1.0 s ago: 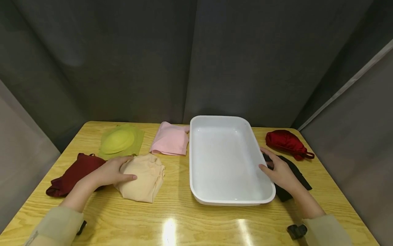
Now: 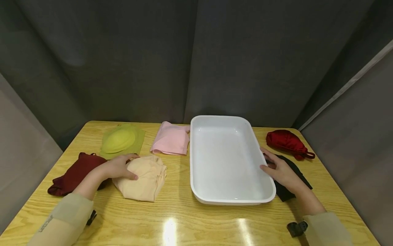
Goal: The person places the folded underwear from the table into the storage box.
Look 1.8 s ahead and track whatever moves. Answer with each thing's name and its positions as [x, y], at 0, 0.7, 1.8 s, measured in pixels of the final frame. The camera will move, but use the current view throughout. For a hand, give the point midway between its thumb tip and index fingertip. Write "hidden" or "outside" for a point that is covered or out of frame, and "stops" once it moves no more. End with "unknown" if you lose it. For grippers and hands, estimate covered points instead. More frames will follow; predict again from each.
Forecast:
folded beige bra: [141, 178] [140, 177] [143, 165]
left hand: [147, 165] [144, 162] [144, 151]

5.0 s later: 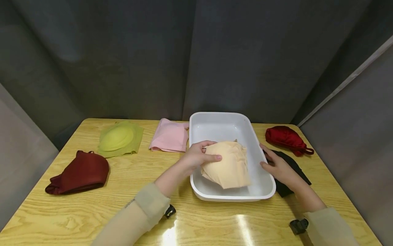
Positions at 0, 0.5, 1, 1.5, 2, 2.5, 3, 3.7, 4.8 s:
folded beige bra: [226, 164] [227, 173] [228, 176] [227, 176] [227, 176] stops
left hand: [226, 151] [231, 160] [230, 164] [227, 165] [227, 161] [227, 162] [222, 160] [205, 154] [161, 145]

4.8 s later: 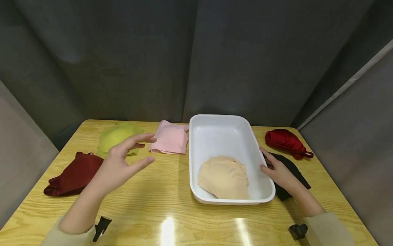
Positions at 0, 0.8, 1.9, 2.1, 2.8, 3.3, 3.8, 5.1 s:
left hand: [161, 147] [123, 143] [98, 145] [96, 146] [92, 152] [88, 156] [87, 157] [87, 154]

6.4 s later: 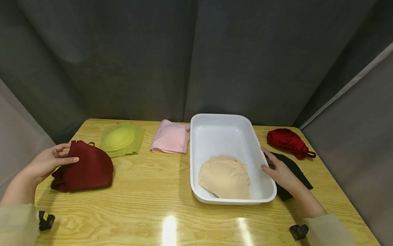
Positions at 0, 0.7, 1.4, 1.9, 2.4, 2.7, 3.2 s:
folded maroon bra: [85, 167] [92, 161] [97, 156] [105, 147] [111, 141] [116, 137] hidden
left hand: [88, 151] [92, 147] [99, 137] [103, 128] [107, 122] [112, 118] unknown

